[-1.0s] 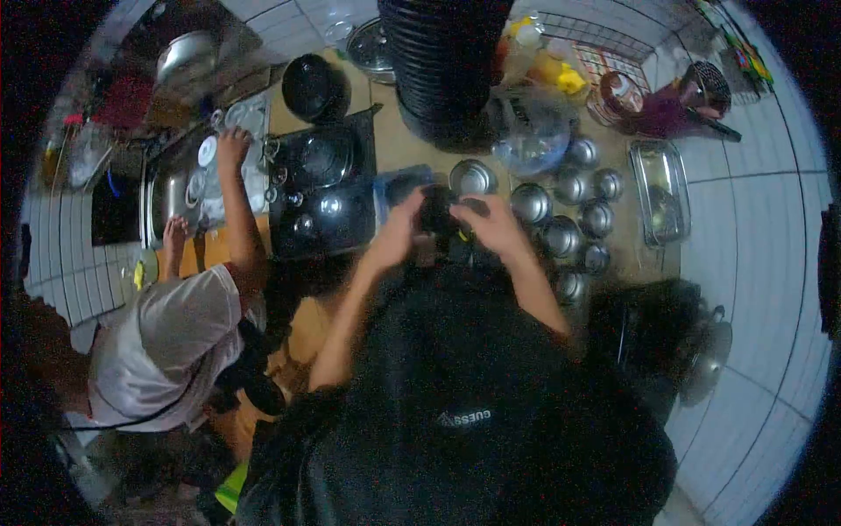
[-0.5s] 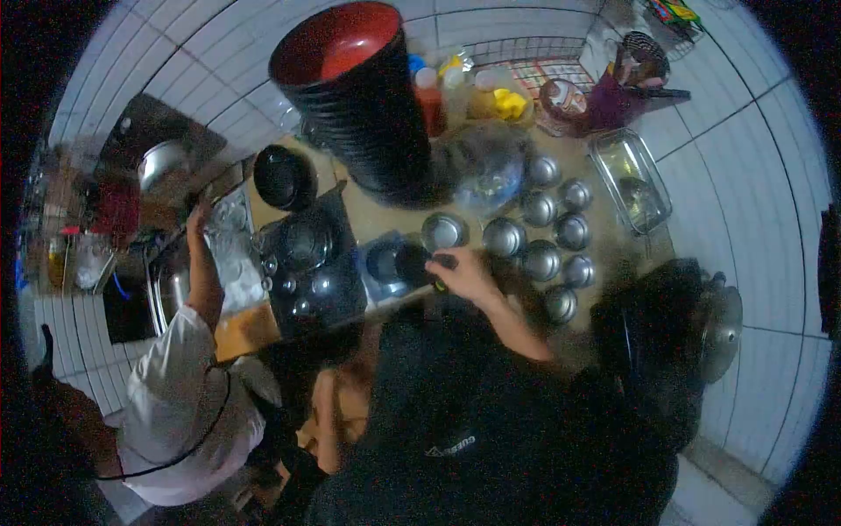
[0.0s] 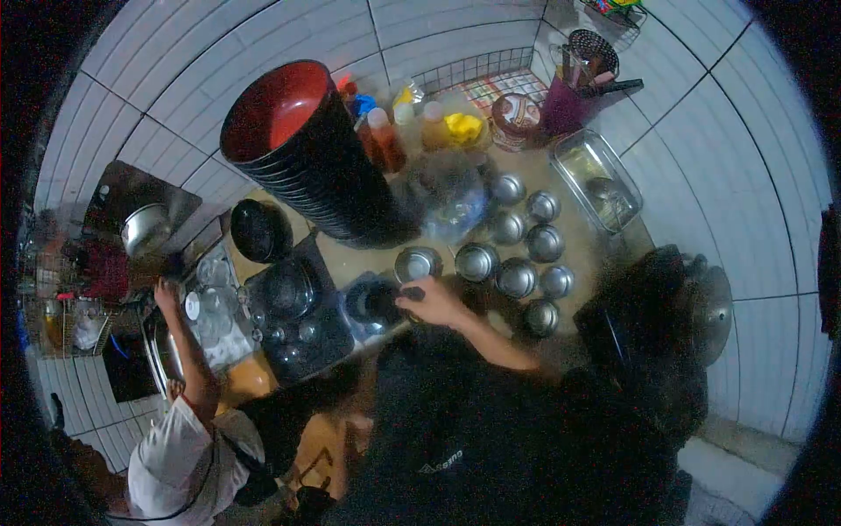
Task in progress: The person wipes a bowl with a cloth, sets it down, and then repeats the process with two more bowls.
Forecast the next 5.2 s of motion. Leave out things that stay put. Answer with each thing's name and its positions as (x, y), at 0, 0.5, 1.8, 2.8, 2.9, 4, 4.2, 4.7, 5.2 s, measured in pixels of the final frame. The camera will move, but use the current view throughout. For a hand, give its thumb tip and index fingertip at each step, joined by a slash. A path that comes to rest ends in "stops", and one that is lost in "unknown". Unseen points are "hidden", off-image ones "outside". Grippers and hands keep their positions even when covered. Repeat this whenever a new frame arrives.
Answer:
small black bowl: (381, 304) (383, 307) (398, 305) (412, 299) (411, 297) (423, 300) (425, 295) (427, 300) (435, 299)
dark cloth with yellow trim: (411, 297) (412, 301) (417, 319) (449, 312) (459, 303) (430, 330) (428, 330) (435, 328) (438, 333)
left hand: (217, 283)/(226, 273) (280, 319)/(288, 310) (371, 281)/(408, 260) (387, 280)/(419, 255) (382, 279)/(412, 254) (399, 284)/(420, 260) (399, 285)/(421, 262) (400, 284)/(420, 262) (408, 285)/(433, 261)
right hand: (395, 303)/(402, 290) (397, 306)/(403, 290) (415, 330)/(408, 298) (449, 320)/(438, 293) (453, 312)/(445, 285) (434, 348)/(422, 315) (437, 336)/(422, 298) (442, 346)/(428, 308) (443, 342)/(427, 306)

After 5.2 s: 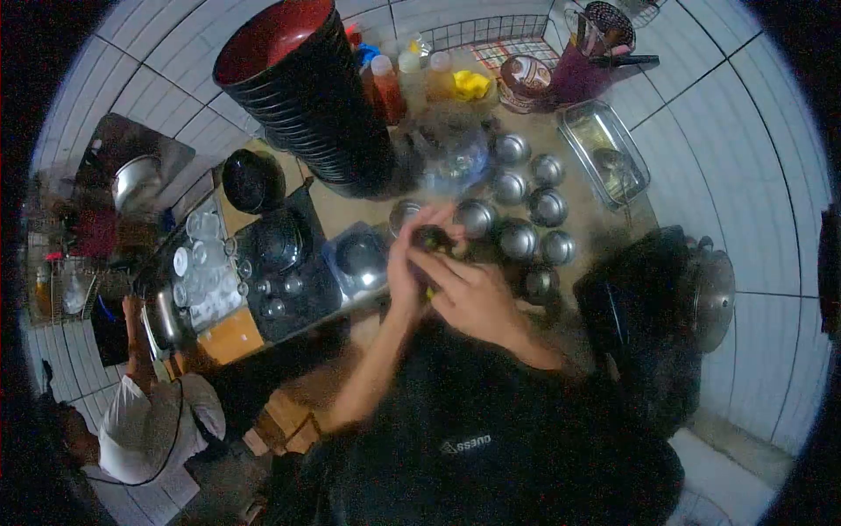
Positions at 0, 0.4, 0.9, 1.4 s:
dark cloth with yellow trim: (431, 281) (434, 285) (465, 265) (485, 247)
left hand: (402, 227)/(430, 206) (390, 220)/(442, 210) (389, 223)/(430, 205) (417, 212)/(434, 203)
right hand: (436, 292)/(421, 251) (442, 294)/(421, 254) (448, 264)/(452, 241) (471, 246)/(477, 222)

